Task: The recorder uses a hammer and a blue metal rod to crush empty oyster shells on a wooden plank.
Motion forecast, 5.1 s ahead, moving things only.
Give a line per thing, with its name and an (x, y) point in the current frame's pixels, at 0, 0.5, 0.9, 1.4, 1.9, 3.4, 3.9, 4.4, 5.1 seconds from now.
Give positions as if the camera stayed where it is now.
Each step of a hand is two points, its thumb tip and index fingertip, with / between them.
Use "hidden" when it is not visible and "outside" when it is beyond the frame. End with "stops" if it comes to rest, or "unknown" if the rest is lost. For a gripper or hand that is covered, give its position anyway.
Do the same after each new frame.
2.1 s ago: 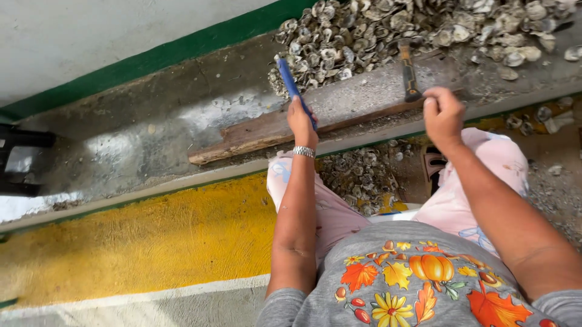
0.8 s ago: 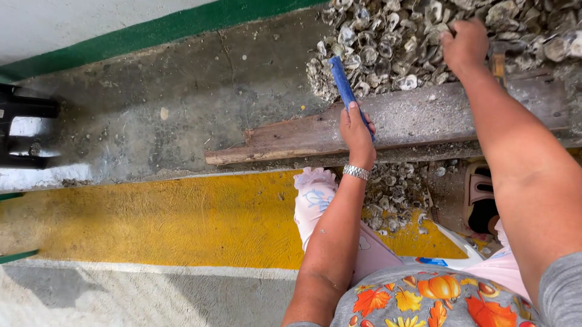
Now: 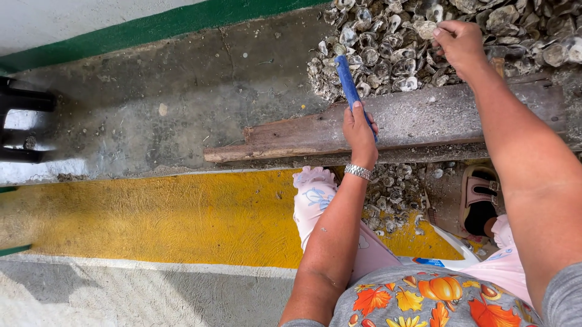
blue metal rod: (351, 92) (378, 88) (404, 116) (400, 119) (402, 120) (423, 122) (368, 96) (346, 100) (341, 92)
claw hammer: (498, 69) (498, 69) (503, 79) (476, 153) (476, 150) (460, 106) stops
pale gray oyster shell: (426, 30) (417, 113) (417, 113) (417, 113) (417, 113) hidden (483, 110) hidden hidden
left hand: (355, 103)/(365, 106) (376, 103)/(379, 113) (400, 128)/(390, 127) (397, 133)/(388, 135) (398, 133)/(390, 135) (395, 133)/(401, 116) (377, 113)/(374, 113) (358, 106)/(358, 109) (346, 98)/(349, 96)
right hand: (435, 33)/(433, 28) (443, 127)/(450, 110) (485, 109)/(490, 109) (471, 183)/(465, 180) (479, 185)/(461, 179) (402, 112)/(406, 95) (480, 109)/(480, 102) outside (449, 100)/(448, 95)

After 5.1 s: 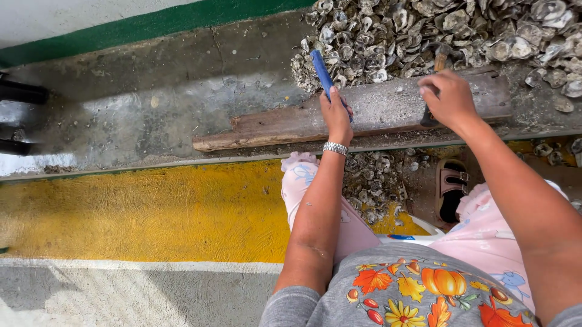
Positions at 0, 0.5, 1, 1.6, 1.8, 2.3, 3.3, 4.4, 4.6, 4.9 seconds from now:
blue metal rod: (327, 84) (324, 80) (325, 80) (327, 84) (326, 83) (325, 81) (354, 111) (375, 112) (375, 111) (374, 107)
claw hammer: (436, 77) (436, 77) (436, 77) (436, 77) (436, 77) (436, 77) (436, 77) (442, 141) stops
white oyster shell: hidden hidden hidden hidden hidden (377, 38) (393, 104) stops
left hand: (332, 88)/(335, 87) (328, 87)/(335, 92) (330, 87)/(336, 89) (332, 89)/(338, 93) (332, 89)/(338, 92) (329, 85)/(335, 86) (356, 120)/(347, 113) (374, 122)/(365, 112) stops
right hand: (423, 90)/(422, 87) (386, 41)/(388, 28) (388, 34)/(383, 31) (413, 48)/(408, 46) (412, 35)/(409, 32) (379, 48)/(379, 36) (396, 87)/(399, 85) (427, 148)/(432, 154) (427, 150)/(432, 152) (428, 150)/(436, 142)

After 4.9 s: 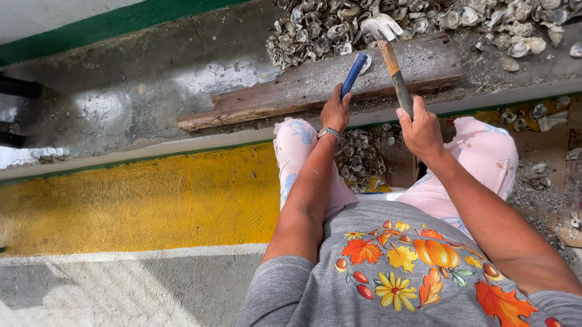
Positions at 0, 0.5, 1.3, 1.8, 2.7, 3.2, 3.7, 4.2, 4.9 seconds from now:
blue metal rod: (350, 80) (350, 82) (353, 84) (372, 99) (369, 95) (339, 80) (317, 78) (306, 75) (300, 65)
claw hammer: (398, 80) (385, 88) (417, 68) (412, 67) stops
white oyster shell: (366, 64) (366, 64) (366, 64) (394, 79) (393, 85) (480, 70) hidden hidden hidden
left hand: (349, 94)/(340, 85) (348, 94)/(340, 85) (351, 94)/(345, 91) (362, 109)/(358, 97) (362, 106)/(359, 93) (341, 94)/(336, 86) (320, 89)/(318, 86) (310, 85)/(315, 88) (303, 79)/(310, 79)
right hand: (399, 111)/(407, 103) (392, 115)/(400, 107) (420, 90)/(433, 78) (405, 73)/(410, 68) (401, 81)/(403, 79) (492, 74)/(492, 71) (518, 199)/(516, 204) (469, 66)/(466, 65) (339, 53)/(332, 35)

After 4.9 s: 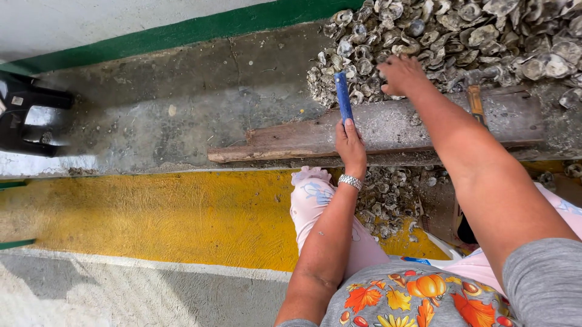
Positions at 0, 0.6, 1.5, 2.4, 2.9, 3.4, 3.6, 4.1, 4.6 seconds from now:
blue metal rod: (345, 104) (346, 107) (372, 107) (398, 126) (398, 125) (400, 125) (399, 125) (398, 125) (416, 129)
claw hammer: (477, 109) (477, 109) (477, 109) (486, 129) (459, 151) (471, 152) (453, 150) (471, 145) (478, 121)
gray-white oyster shell: hidden (416, 52) (412, 125) (412, 125) (412, 125) (412, 125) (412, 125) (412, 125) (439, 122)
left hand: (347, 121)/(354, 119) (348, 122)/(354, 121) (368, 121)/(367, 119) (392, 136)/(384, 134) (393, 135)/(384, 130) (393, 135)/(384, 135) (393, 135)/(384, 136) (392, 134)/(383, 135) (410, 142)/(402, 134)
right hand: (386, 85)/(380, 65) (412, 57)/(410, 51) (457, 137)/(468, 119) (478, 156)/(494, 123) (457, 177)/(469, 144) (458, 173)/(476, 143) (453, 174)/(465, 141) (458, 167)/(477, 134) (458, 131)/(475, 127)

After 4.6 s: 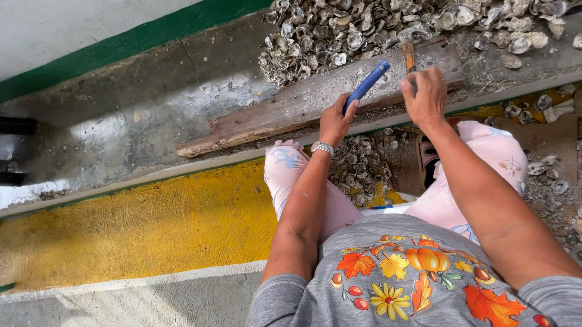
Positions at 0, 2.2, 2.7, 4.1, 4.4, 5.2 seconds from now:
blue metal rod: (362, 89) (310, 80) (298, 85) stops
left hand: (358, 101)/(352, 97) (313, 90)/(322, 96) (304, 95)/(313, 102) stops
right hand: (401, 86)/(414, 80) (552, 145)/(549, 150) (407, 66)/(407, 64) (359, 38)/(355, 29) (366, 38)/(359, 26) (367, 40)/(367, 30)

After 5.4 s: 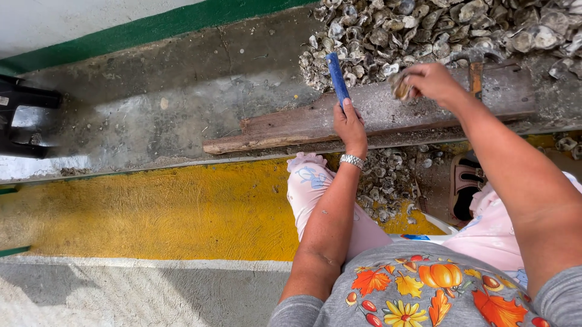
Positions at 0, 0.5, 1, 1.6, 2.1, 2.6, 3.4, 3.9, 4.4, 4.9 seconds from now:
blue metal rod: (340, 86) (367, 91) (369, 100) (377, 105) (380, 111) (383, 108) (402, 106) (395, 102) (387, 99) (395, 101)
claw hammer: (476, 84) (481, 111) (466, 148) (466, 161) (459, 165) (506, 141) (512, 148) (502, 153) (486, 151) (523, 144)
brown oyster shell: (401, 85) (478, 131) stops
left hand: (346, 100)/(353, 106) (364, 103)/(365, 114) (368, 113)/(365, 119) (375, 118)/(368, 118) (379, 123)/(372, 123) (381, 121)/(374, 119) (399, 120)/(392, 117) (391, 118)/(385, 115) (385, 115)/(382, 114) (394, 116)/(387, 113)
right hand: (408, 82)/(404, 75) (458, 121)/(488, 102) (441, 141)/(451, 123) (439, 153)/(451, 131) (445, 157)/(451, 132) (469, 132)/(489, 103) (466, 140)/(488, 110) (458, 145)/(471, 110) (453, 147)/(462, 115) (479, 139)/(501, 105)

